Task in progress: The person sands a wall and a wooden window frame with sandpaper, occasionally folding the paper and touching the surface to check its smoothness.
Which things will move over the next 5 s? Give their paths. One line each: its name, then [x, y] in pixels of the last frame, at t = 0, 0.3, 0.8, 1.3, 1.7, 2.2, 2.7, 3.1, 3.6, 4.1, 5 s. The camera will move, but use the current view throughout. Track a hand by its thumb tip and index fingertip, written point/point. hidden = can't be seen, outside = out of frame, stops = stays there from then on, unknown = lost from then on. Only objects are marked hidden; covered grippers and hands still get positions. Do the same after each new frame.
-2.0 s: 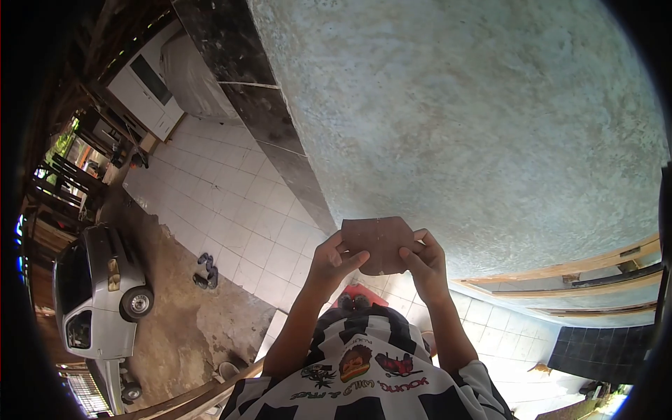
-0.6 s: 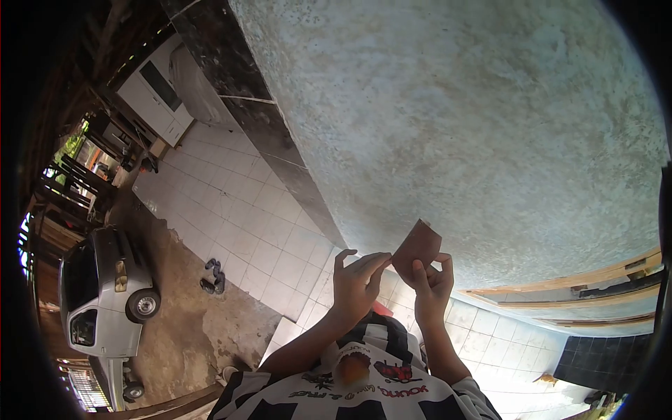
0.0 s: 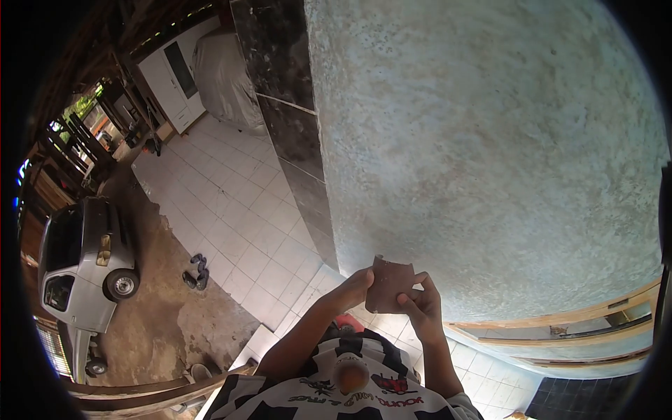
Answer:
brown sandpaper sheet: [391, 286] [365, 237] [362, 171] [369, 156] [339, 141] [325, 170] [365, 273] [354, 282] [347, 183] [346, 164] [410, 214]
left hand: [371, 269]/[389, 263] [360, 238]/[363, 236] [377, 176]/[343, 162] [377, 166]/[348, 143] [350, 148]/[325, 128] [332, 192]/[331, 166] [361, 277]/[365, 264] [364, 282]/[359, 275] [353, 182]/[341, 173] [372, 175]/[340, 158] [412, 235]/[409, 203]
right hand: [402, 293]/[410, 283] [416, 261]/[427, 245] [514, 255]/[554, 260] [521, 241]/[542, 251] [519, 245]/[532, 254] [519, 241]/[520, 250] [363, 277]/[371, 257] [363, 278]/[376, 262] [510, 255]/[549, 250] [494, 242]/[540, 246] [477, 258]/[533, 253]

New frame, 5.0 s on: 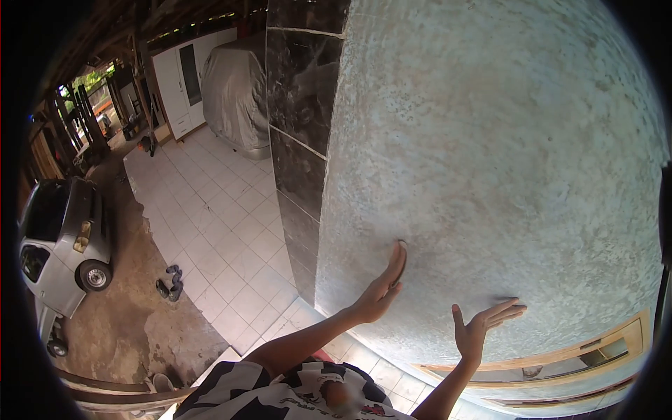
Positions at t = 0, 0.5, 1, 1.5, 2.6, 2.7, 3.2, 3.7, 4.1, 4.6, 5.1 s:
brown sandpaper sheet: [400, 262] [381, 322] [379, 312] [370, 285] [356, 272] [353, 279] [364, 284] [368, 288] [366, 284] [362, 283] [355, 285]
left hand: [400, 282]/[401, 253] [375, 256]/[389, 234] outside outside outside outside outside outside outside outside outside
right hand: [456, 306]/[509, 302] [378, 326]/[382, 315] [383, 306]/[384, 306] [374, 283]/[372, 278] [356, 271]/[354, 268] [355, 275]/[353, 273] [365, 282]/[368, 280] [369, 286]/[369, 282] [368, 285]/[369, 281] [365, 284]/[365, 280] [358, 284]/[358, 280]

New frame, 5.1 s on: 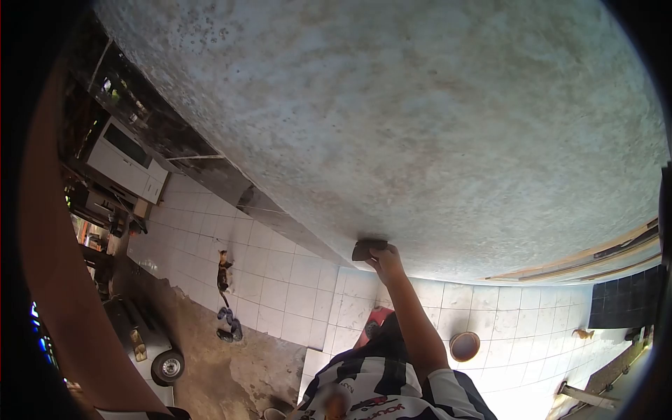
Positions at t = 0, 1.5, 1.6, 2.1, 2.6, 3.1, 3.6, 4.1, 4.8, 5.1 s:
brown sandpaper sheet: [369, 250] [356, 242] [356, 245] [361, 242] [349, 300] [381, 325] [297, 128] [274, 117] [249, 127] [327, 143]
right hand: [371, 249]/[369, 242] [359, 242]/[355, 234] [359, 244]/[355, 236] [364, 241]/[357, 232] [361, 307]/[352, 294] [388, 317]/[395, 295] [551, 220]/[578, 217] [540, 219]/[539, 219] [539, 222]/[548, 214] [558, 225]/[579, 222]

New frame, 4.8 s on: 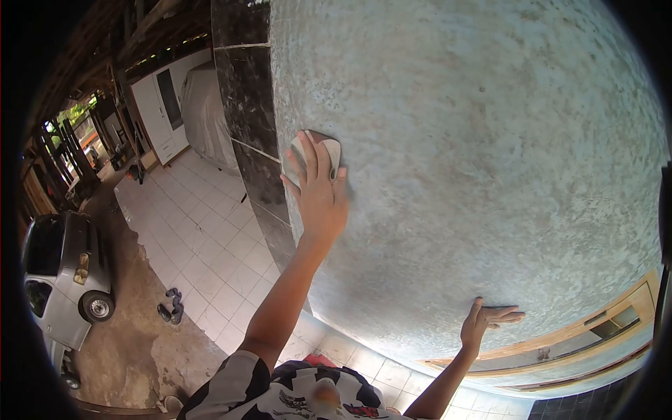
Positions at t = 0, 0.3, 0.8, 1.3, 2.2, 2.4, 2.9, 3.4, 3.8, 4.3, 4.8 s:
brown sandpaper sheet: [318, 155] [353, 185] [331, 166] [325, 158] [351, 342] [342, 338] [535, 232] [497, 246] [434, 221] [427, 208] [383, 166]
left hand: [351, 178]/[332, 146] [355, 207]/[355, 171] [353, 193]/[345, 155] [345, 185]/[345, 148] [352, 347]/[355, 340] [335, 337]/[337, 332] [264, 158]/[262, 139] unknown
right hand: [477, 299]/[489, 301] [490, 302]/[513, 309] [478, 297]/[513, 306] [471, 300]/[493, 301] [363, 352]/[370, 335] [350, 345]/[358, 341] [514, 254]/[528, 225] [458, 271]/[489, 223] [415, 254]/[422, 199] [400, 242]/[403, 185] [355, 204]/[356, 151]

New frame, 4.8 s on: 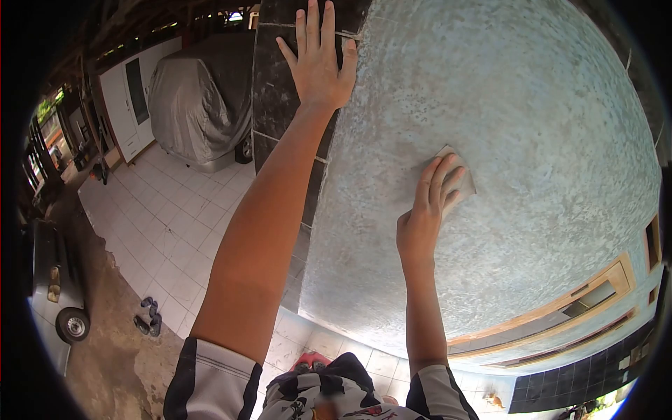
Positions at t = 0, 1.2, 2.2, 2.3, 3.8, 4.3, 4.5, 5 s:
brown sandpaper sheet: [452, 176] [374, 150] [346, 233] [344, 253] [371, 166] [382, 155] [386, 172] [384, 169]
right hand: [418, 208]/[431, 162] [357, 175]/[351, 149] [349, 253]/[336, 249] [355, 269]/[335, 267] [495, 282]/[491, 290] [490, 285]/[490, 289] [488, 285]/[490, 291] [491, 282]/[502, 286]

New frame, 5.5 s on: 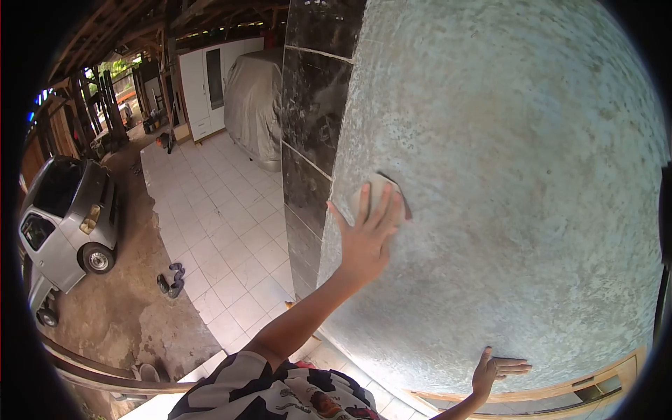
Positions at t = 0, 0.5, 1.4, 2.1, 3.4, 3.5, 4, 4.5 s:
brown sandpaper sheet: [382, 199] [353, 179] [352, 143] [359, 105] [382, 272] [369, 322] [328, 338] [357, 323]
left hand: [383, 220]/[385, 187] [365, 199]/[356, 168] [358, 157]/[352, 124] [367, 123]/[362, 87] [368, 288]/[372, 276] [362, 310]/[363, 306] [318, 328]/[320, 329] [310, 318]/[300, 289]
right hand: [485, 349]/[503, 358] [485, 348]/[501, 355] [486, 349]/[502, 357] [485, 348]/[506, 355] [482, 351]/[506, 360] [481, 351]/[513, 361] [363, 339]/[396, 306] [365, 336]/[372, 338]

